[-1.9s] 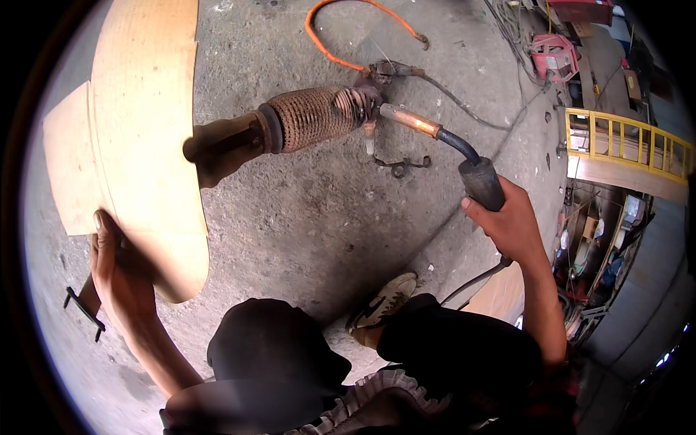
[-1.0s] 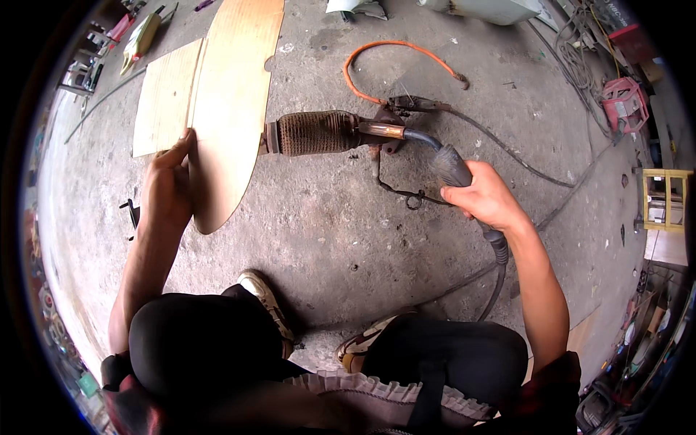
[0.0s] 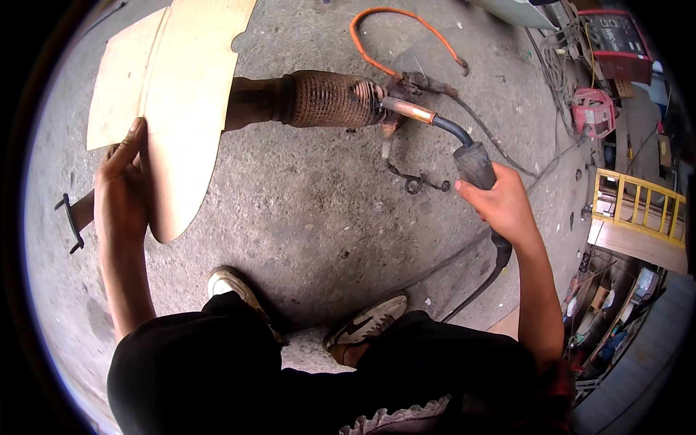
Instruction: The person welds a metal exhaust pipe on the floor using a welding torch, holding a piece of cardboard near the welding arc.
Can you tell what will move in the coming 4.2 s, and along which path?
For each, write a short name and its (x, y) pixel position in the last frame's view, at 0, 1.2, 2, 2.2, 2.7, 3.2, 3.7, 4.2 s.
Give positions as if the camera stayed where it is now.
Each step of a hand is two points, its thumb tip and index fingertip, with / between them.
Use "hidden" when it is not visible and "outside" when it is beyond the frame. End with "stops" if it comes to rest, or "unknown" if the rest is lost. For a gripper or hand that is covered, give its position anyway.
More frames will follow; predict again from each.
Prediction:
brown cardboard sheet: (172, 103) (288, 131) (222, 114) (234, 117) (256, 128) (250, 124) (235, 122) (254, 126)
left hand: (134, 125)/(152, 121) (248, 153)/(236, 126) (172, 135)/(173, 126) (181, 136)/(179, 132) (207, 146)/(201, 134) (201, 146)/(196, 129) (186, 145)/(183, 134) (206, 147)/(201, 134)

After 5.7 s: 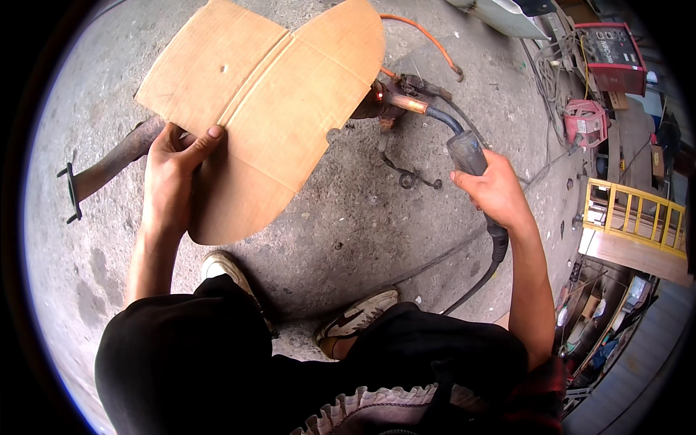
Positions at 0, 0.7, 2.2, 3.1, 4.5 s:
brown cardboard sheet: (261, 111) (259, 112) (258, 110) (262, 112) (247, 107)
left hand: (218, 124)/(213, 117) (215, 126)/(212, 118) (209, 125)/(205, 115) (216, 126)/(211, 116) (200, 123)/(195, 116)

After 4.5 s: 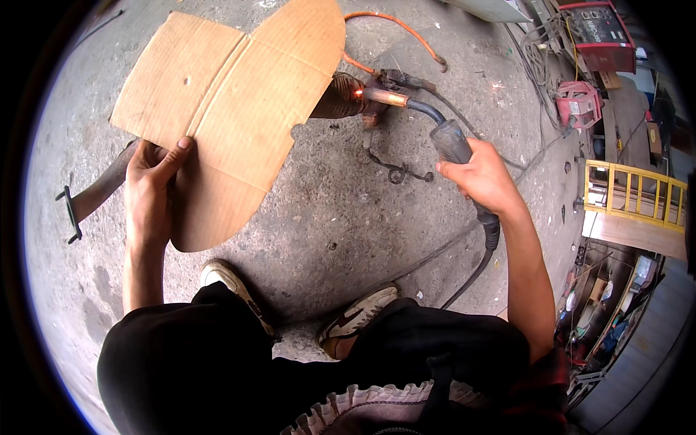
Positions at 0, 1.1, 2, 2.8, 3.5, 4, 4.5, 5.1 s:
brown cardboard sheet: (228, 117) (235, 120) (260, 132) (194, 98) (119, 63) (115, 84) (80, 155) (106, 93)
welding torch with copper nozzle: (443, 125) (443, 125) (442, 127) (446, 129) (429, 144) (428, 155) (429, 148) (424, 151)
left hand: (183, 138)/(180, 132) (192, 139)/(189, 128) (212, 146)/(207, 134) (151, 135)/(156, 132) (78, 111)/(85, 107) (66, 148)/(73, 134) (66, 240)/(62, 211) (66, 167)/(80, 142)
right hand: (441, 168)/(452, 169) (442, 167)/(450, 166) (441, 168)/(449, 167) (439, 169)/(449, 170) (431, 178)/(435, 176) (427, 179)/(429, 176) (423, 173)/(425, 168) (422, 177)/(426, 169)

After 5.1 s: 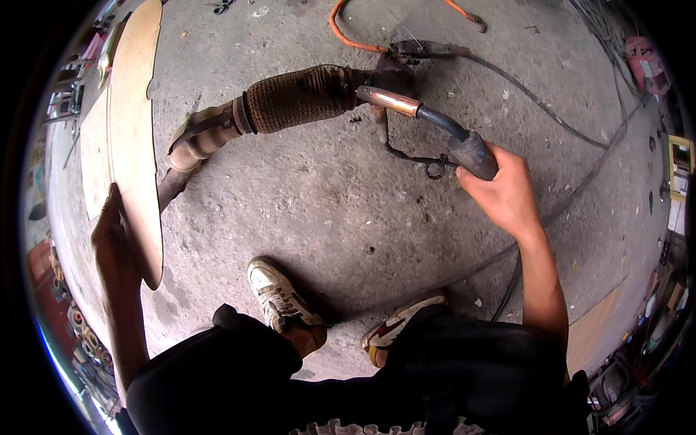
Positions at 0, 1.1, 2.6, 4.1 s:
brown cardboard sheet: (125, 147) (165, 133) (241, 137) (246, 139)
left hand: (106, 210)/(116, 187) (140, 175)/(154, 165) (185, 171)/(189, 156) (192, 171)/(194, 157)

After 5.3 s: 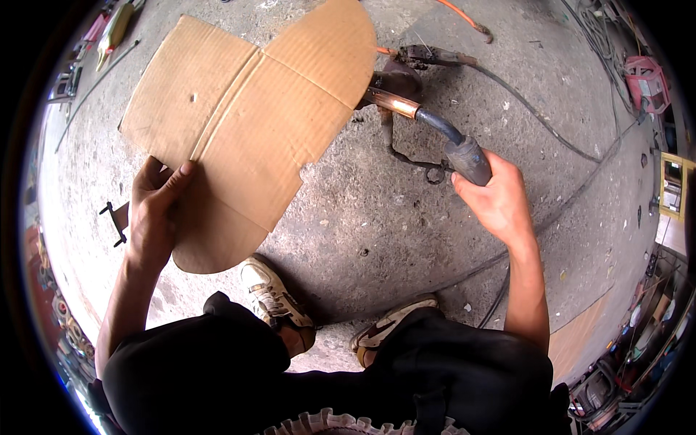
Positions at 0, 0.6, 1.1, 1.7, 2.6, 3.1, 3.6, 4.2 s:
brown cardboard sheet: (248, 132) (234, 126) (215, 124) (241, 133) (246, 131) (209, 124) (256, 137) (225, 127)
left hand: (186, 162)/(190, 147) (179, 157)/(183, 143) (166, 157)/(171, 149) (185, 163)/(190, 149) (184, 161)/(191, 146) (162, 158)/(167, 155) (191, 164)/(195, 148) (173, 160)/(179, 150)

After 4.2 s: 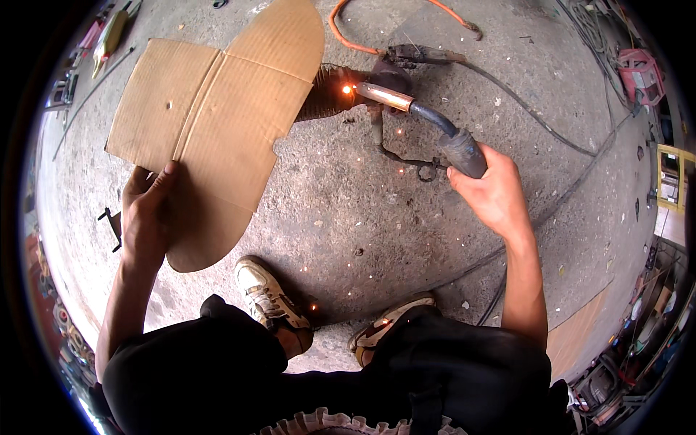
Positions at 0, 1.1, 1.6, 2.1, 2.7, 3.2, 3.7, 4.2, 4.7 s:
brown cardboard sheet: (217, 132) (182, 133) (192, 116) (133, 121) (152, 124) (189, 114) (247, 130) (190, 117) (190, 121)
welding torch with copper nozzle: (452, 135) (454, 138) (450, 110) (432, 124) (441, 126) (429, 137) (429, 134) (443, 128) (455, 122)
left hand: (168, 165)/(174, 155) (147, 170)/(156, 175) (159, 151)/(167, 156) (115, 158)/(130, 147) (127, 159)/(143, 148) (151, 151)/(158, 144) (186, 153)/(194, 148) (155, 145)/(164, 147) (153, 148)/(160, 155)
right hand: (452, 172)/(458, 162) (452, 176)/(460, 168) (463, 167)/(470, 154) (445, 168)/(448, 152) (450, 171)/(453, 153) (446, 175)/(452, 149) (448, 172)/(455, 149) (456, 169)/(463, 155) (463, 170)/(470, 159)

